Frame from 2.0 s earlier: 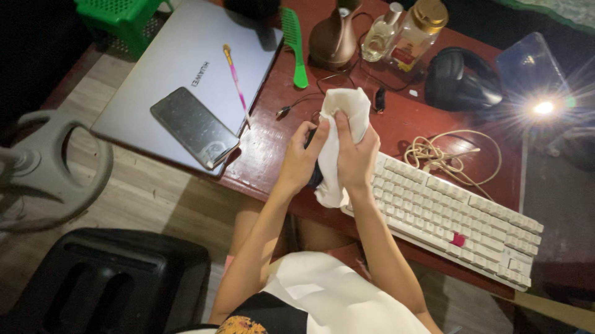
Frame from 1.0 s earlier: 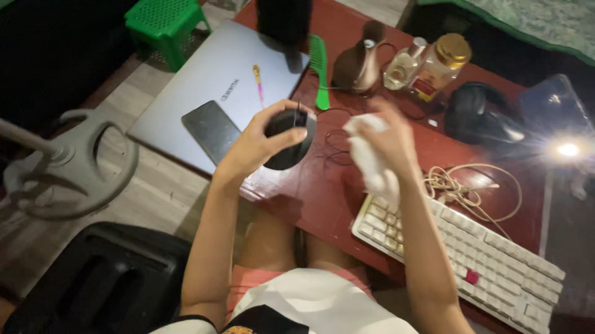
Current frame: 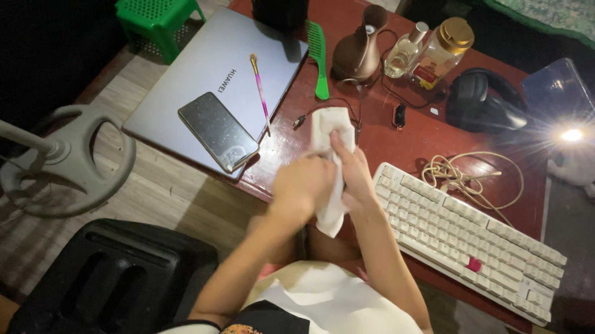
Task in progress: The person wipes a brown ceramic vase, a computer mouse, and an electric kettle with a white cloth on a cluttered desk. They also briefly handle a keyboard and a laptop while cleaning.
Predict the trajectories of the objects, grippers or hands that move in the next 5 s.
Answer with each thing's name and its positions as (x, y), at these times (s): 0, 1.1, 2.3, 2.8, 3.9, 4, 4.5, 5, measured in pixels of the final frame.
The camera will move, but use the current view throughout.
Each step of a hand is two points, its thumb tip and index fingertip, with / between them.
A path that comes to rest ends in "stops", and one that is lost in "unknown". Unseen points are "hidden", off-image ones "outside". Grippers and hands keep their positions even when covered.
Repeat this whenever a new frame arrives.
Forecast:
white cloth: (331, 162) (345, 175) (410, 165) (334, 175) (362, 169) (365, 168) (375, 168) (432, 141)
black wired computer mouse: hidden (294, 221) (349, 183) (310, 178) (313, 182) (317, 183) (334, 167) (264, 224)
left hand: (324, 167)/(318, 173) (265, 220)/(304, 201) (364, 180)/(367, 165) (325, 172)/(327, 157) (346, 156)/(344, 154) (351, 163)/(347, 160) (358, 165)/(350, 154) (291, 204)/(291, 201)
right hand: (339, 135)/(325, 137) (354, 135)/(343, 131) (416, 114)/(408, 121) (331, 138)/(326, 134) (374, 131)/(362, 126) (380, 128)/(369, 124) (393, 125)/(374, 122) (444, 115)/(425, 120)

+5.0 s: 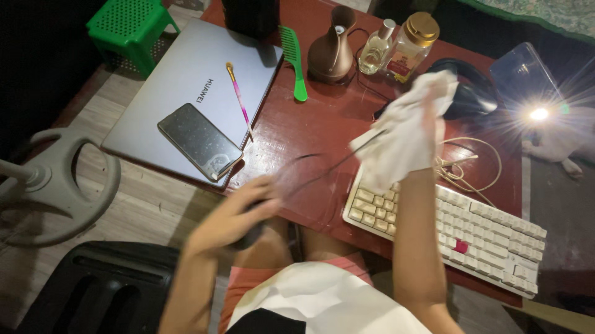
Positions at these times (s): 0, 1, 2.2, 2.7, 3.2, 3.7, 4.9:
white cloth: (404, 132) (374, 148) (368, 158) (436, 148) (435, 180) (428, 187) (428, 187)
black wired computer mouse: (247, 225) (324, 164) (292, 169) (241, 197) (247, 181) (245, 182) (251, 163)
left hand: (272, 204)/(273, 201) (344, 151)/(342, 141) (341, 153)/(334, 141) (263, 165)/(260, 162) (272, 104)/(277, 112) (294, 116)/(297, 131) (300, 136)/(280, 115)
right hand: (413, 106)/(396, 112) (408, 103)/(381, 102) (390, 110)/(363, 107) (476, 100)/(460, 93) (407, 132)/(430, 125) (341, 111)/(337, 110) (322, 163)/(331, 162)

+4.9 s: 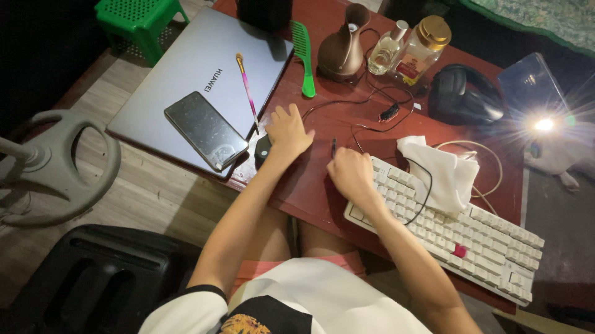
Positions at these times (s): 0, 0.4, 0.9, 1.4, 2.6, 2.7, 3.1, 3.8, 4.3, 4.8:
black wired computer mouse: (265, 151) (301, 151) (298, 147) (298, 147) (298, 147) (298, 147) (312, 177) (330, 185) (288, 200) (356, 209)
left hand: (311, 132)/(292, 110) (312, 120)/(306, 112) (350, 135)/(340, 156) (308, 81)/(305, 54) (346, 127)/(334, 146) (353, 150)/(342, 182) (335, 112)/(327, 130) (339, 119)/(332, 132) (329, 120)/(309, 167) (300, 79)/(297, 126)
right hand: (331, 159)/(340, 159) (359, 135)/(359, 139) (357, 146)/(358, 144) (335, 159)/(333, 149) (360, 156)/(357, 159) (367, 135)/(364, 144) (339, 160)/(334, 156) (335, 156)/(335, 147) (369, 149)/(359, 147) (370, 140)/(354, 130)

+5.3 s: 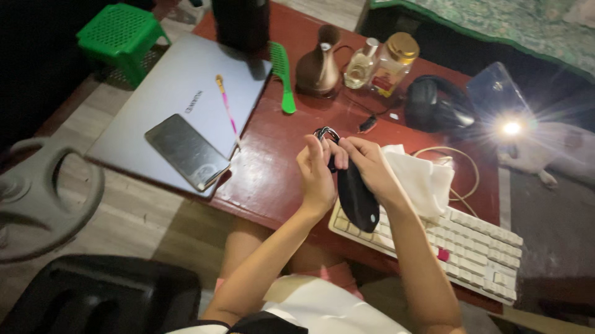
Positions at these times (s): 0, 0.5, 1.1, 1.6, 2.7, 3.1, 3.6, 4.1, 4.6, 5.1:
black wired computer mouse: (358, 197) (452, 144) (400, 137) hidden (381, 117) (391, 133) stops
black electric kettle: (242, 24) (242, 24) (242, 24) (242, 24) (242, 24) (242, 24) (242, 24) (242, 24) (243, 2) outside
pink makeup brush: (228, 109) (228, 109) (228, 109) (228, 109) (228, 109) (228, 109) (235, 116) (369, 120) (363, 135) (357, 153)
black smartphone: (187, 151) (187, 151) (187, 151) (187, 151) (187, 151) (187, 151) (183, 157) (175, 151) (189, 154) (186, 151)
small black cable plug: (367, 123) (376, 114) (344, 90) hidden hidden hidden hidden hidden hidden hidden
left hand: (310, 135)/(329, 160) (376, 121)/(371, 115) (338, 113)/(347, 97) (336, 111)/(345, 95) (352, 113)/(354, 108) (296, 120)/(290, 111) (223, 166)/(177, 149) (210, 158)/(161, 148) (217, 162)/(171, 149) (213, 152)/(167, 138)
right hand: (342, 141)/(339, 155) (440, 104)/(432, 117) (371, 118)/(373, 119) (365, 105)/(370, 100) (382, 134)/(389, 106) (341, 127)/(347, 115) (248, 129)/(252, 127) (365, 134)/(369, 132) outside outside

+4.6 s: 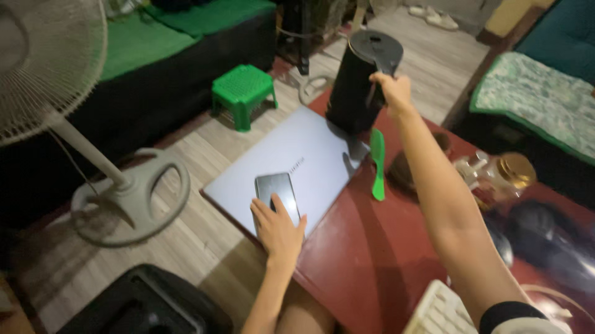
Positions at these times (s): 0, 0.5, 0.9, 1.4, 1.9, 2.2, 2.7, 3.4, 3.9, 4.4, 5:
black electric kettle: (363, 82) (381, 58) (401, 207) (395, 226) (408, 234) (405, 236) (411, 232) (415, 245) (420, 226) (409, 229) (392, 208)
pink makeup brush: (466, 235) (462, 257) stops
left hand: (304, 216)/(270, 194) (306, 208)/(271, 185) (326, 192)/(317, 167) (381, 201)/(364, 168) (389, 220)/(373, 176) (432, 278)/(376, 198) (439, 287)/(374, 209) (430, 301)/(379, 252) (434, 275)/(385, 226) (418, 259)/(383, 200) (390, 211)/(380, 158)
right hand: (373, 78)/(379, 80) (419, 73)/(421, 72) (487, 239)/(479, 222) (481, 250)/(482, 221) (493, 249)/(502, 238) (420, 216)/(450, 189) (460, 196)/(453, 176) (572, 200)/(516, 184) (555, 187)/(516, 170) (547, 202)/(509, 174) (462, 227)/(452, 219)

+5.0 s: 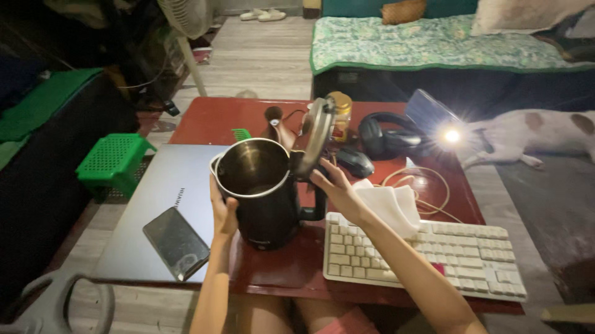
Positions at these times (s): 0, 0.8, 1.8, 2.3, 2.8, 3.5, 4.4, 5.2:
white cloth: (390, 206) (390, 206) (390, 206) (390, 206) (390, 206) (390, 206) (390, 195) (389, 108)
black electric kettle: (260, 190) (260, 184) (260, 180) (262, 176) (256, 181) (255, 170) stops
silver Huawei laptop: (167, 209) (167, 209) (166, 204) (179, 188) (201, 151) (199, 144) stops
black smartphone: (177, 243) (177, 243) (177, 243) (185, 218) (200, 170) (200, 162) stops
left hand: (233, 200)/(219, 157) (207, 180)/(196, 172) (141, 257)/(114, 281) (160, 240)/(125, 261) (192, 184)/(145, 180) (157, 230)/(135, 227) (272, 229)/(276, 226) (299, 235)/(300, 230)
right hand: (313, 173)/(307, 170) (316, 151)/(307, 144) (328, 148)/(320, 148) (331, 149)/(323, 142) (327, 151)/(321, 153) (320, 199)/(323, 189) (392, 180)/(399, 167) (390, 133)/(392, 114)

